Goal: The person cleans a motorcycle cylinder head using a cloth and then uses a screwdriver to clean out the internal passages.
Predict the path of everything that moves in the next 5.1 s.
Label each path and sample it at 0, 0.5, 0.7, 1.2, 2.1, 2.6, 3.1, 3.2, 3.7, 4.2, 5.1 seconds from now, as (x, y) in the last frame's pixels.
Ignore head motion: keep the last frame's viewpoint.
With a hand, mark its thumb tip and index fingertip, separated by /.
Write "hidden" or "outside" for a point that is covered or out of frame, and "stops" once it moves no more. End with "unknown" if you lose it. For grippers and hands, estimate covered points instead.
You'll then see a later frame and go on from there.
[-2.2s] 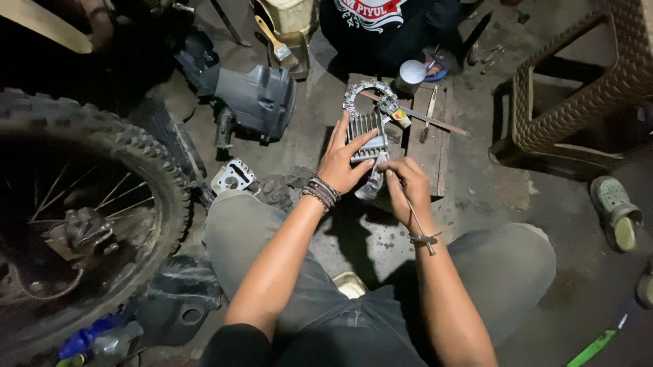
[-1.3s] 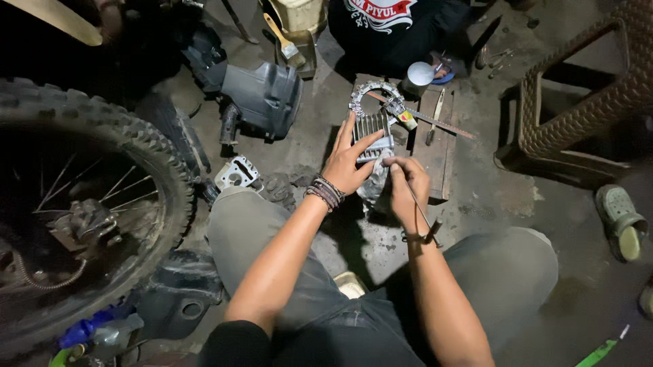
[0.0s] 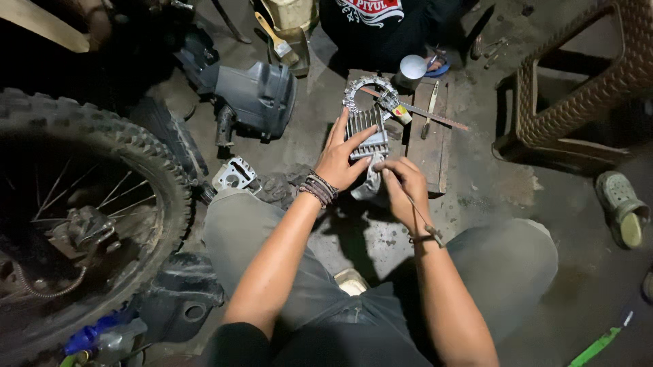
small grey cloth: (369, 181) (362, 180) (364, 174) (363, 175) (373, 178) (370, 177) (368, 169) (372, 168) (369, 167) (374, 170) (373, 199)
T-handle screwdriver: (415, 208) (398, 210) (386, 211) (389, 209) (404, 209) (394, 216) (397, 215) (397, 214) (375, 225) (388, 228) (485, 170)
left hand: (369, 158)/(377, 125) (360, 144)/(375, 123) (362, 146)/(376, 124) (362, 146)/(376, 124) (362, 147)/(375, 125) (362, 147)/(374, 125) (356, 146)/(355, 113) (340, 133)/(343, 106) (350, 136)/(349, 116) (355, 140)/(345, 113) (366, 205)/(366, 202)
right hand: (385, 170)/(375, 166) (378, 168)/(368, 164) (374, 168)/(365, 163) (376, 165)/(365, 163) (386, 162)/(375, 160) (379, 172)/(368, 168) (377, 172)/(366, 170) (380, 173)/(370, 172) (368, 179)/(359, 175) (373, 182)/(362, 179) (450, 158)/(436, 168)

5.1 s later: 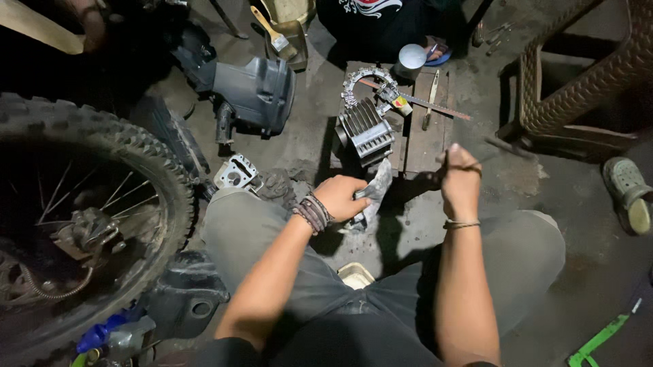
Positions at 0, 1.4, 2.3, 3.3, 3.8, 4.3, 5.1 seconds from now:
finned metal engine cylinder: (366, 133) (366, 133) (369, 129) (361, 138) (350, 147) (346, 152) (335, 159)
small grey cloth: (374, 192) (380, 175) (395, 154) (394, 183) (399, 180) (385, 177) (376, 134)
T-handle screwdriver: (485, 158) (410, 154) (430, 163) stops
left hand: (367, 198)/(367, 195) (364, 189)/(369, 173) (362, 146)/(355, 118) (364, 168)/(344, 103) (348, 184)/(325, 124) (359, 194)/(320, 126) (349, 186)/(327, 130)
right hand: (452, 147)/(438, 158) (425, 163)/(433, 162) (399, 152)/(406, 124) (407, 172)/(398, 158) (414, 161)/(409, 145) (390, 170)/(398, 142) (328, 154)/(327, 146)

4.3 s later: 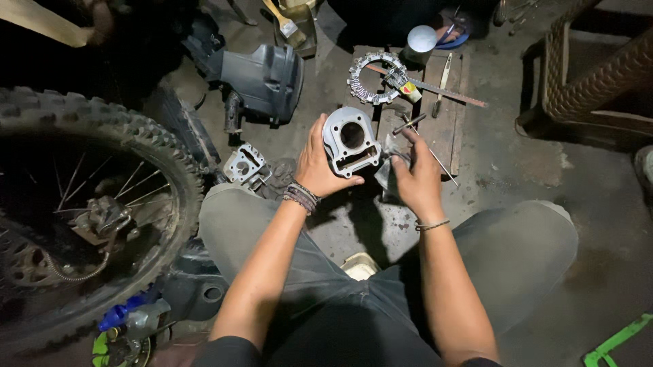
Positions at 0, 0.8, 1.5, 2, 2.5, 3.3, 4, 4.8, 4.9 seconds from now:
finned metal engine cylinder: (351, 142) (341, 149) (359, 145) (356, 142) (354, 140) (357, 138) (356, 138) (332, 137) (331, 136)
small grey cloth: (390, 168) (381, 123) (369, 124) (403, 152) (371, 176) (379, 158) (341, 179) (405, 162) (406, 163)
left hand: (363, 185)/(323, 115) (354, 177)/(331, 120) (358, 178)/(344, 115) (354, 175)/(331, 117) (356, 174)/(328, 116) (361, 172)/(330, 114) (341, 160)/(326, 119) (308, 127)/(318, 124) (295, 126)/(315, 119)
right hand: (395, 161)/(403, 131) (332, 144)/(330, 135) (383, 138)/(371, 121) (412, 141)/(405, 133) (376, 186)/(372, 180) (372, 167)/(371, 161) (352, 201)/(348, 189) (419, 139)/(409, 129) (418, 139)/(409, 128)

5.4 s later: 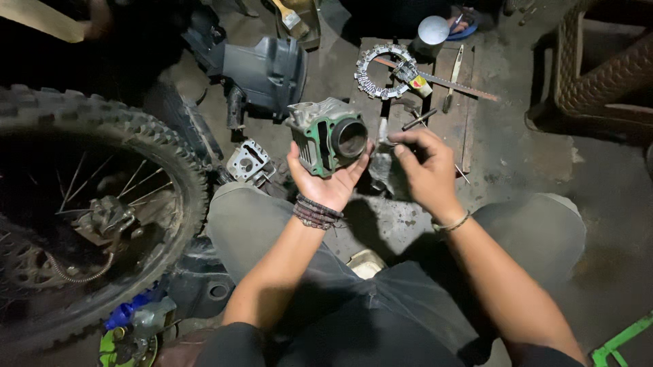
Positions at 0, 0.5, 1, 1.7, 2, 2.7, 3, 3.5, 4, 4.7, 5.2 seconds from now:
finned metal engine cylinder: (328, 137) (326, 136) (350, 147) (360, 156) (362, 156) (360, 164) (359, 168) (365, 184) (351, 172) (354, 169) (366, 173)
small grey cloth: (385, 163) (353, 171) (408, 146) (399, 151) (418, 161) (392, 162) (424, 166) (420, 180) (400, 166) (408, 172) (409, 159)
left hand: (291, 136)/(338, 130) (291, 144)/(324, 131) (308, 143)/(359, 132) (331, 144)/(357, 136) (323, 144)/(358, 140) (327, 150)/(348, 140) (321, 162)/(362, 124) (318, 164)/(353, 142) (310, 160)/(344, 141) (320, 192)/(335, 118) (335, 199)/(350, 124)
right hand: (397, 147)/(391, 137) (354, 183)/(356, 180) (418, 141)/(413, 134) (402, 167)/(395, 159) (433, 151)/(424, 154) (401, 176)/(390, 173) (442, 145)/(429, 146) (427, 161)/(418, 160) (408, 180)/(396, 176) (422, 171)/(413, 170) (424, 172)/(407, 166)

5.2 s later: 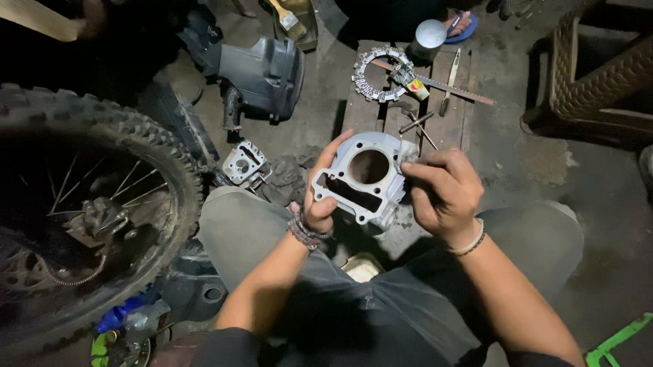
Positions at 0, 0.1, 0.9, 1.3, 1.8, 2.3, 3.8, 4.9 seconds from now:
finned metal engine cylinder: (363, 177) (363, 179) (348, 154) (356, 159) (337, 147) (324, 142) (318, 139) (349, 146)
small grey cloth: (406, 163) (409, 168) (386, 146) (464, 156) (437, 165) (436, 156) (398, 165) (398, 165)
T-handle screwdriver: (430, 141) (430, 141) (430, 141) (430, 141) (430, 141) (430, 141) (422, 136) (440, 194)
left hand: (331, 203)/(346, 128) (327, 192)/(354, 133) (308, 147)/(351, 143) (320, 150)/(352, 143) (300, 143)/(344, 136) (283, 141)/(333, 131) (277, 140)/(328, 128) (299, 139)/(350, 139)
right hand: (421, 176)/(403, 170) (417, 184)/(401, 175) (400, 157)/(387, 152) (399, 162)/(391, 160) (447, 144)/(436, 145) (460, 128)/(453, 118) (439, 138)/(460, 140) (421, 157)/(397, 138)

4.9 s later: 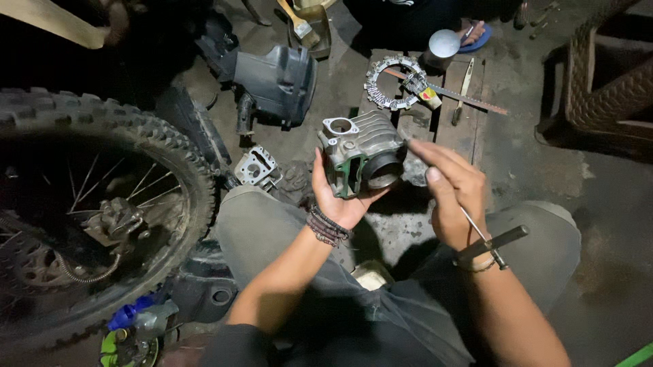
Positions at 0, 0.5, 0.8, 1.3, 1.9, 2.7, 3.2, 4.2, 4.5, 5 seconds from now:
T-handle screwdriver: (464, 213) (458, 212) (466, 210) (456, 207) (457, 196) (467, 194) (464, 200) (468, 194) (464, 196) (474, 195)
right hand: (435, 166)/(410, 146) (426, 165)/(399, 156) (431, 167)/(405, 160) (422, 166)/(397, 159) (409, 167)/(400, 167) (418, 161)/(405, 166) (416, 160)/(402, 164) (417, 163)/(406, 167) (417, 162)/(406, 166) (424, 162)/(410, 166)

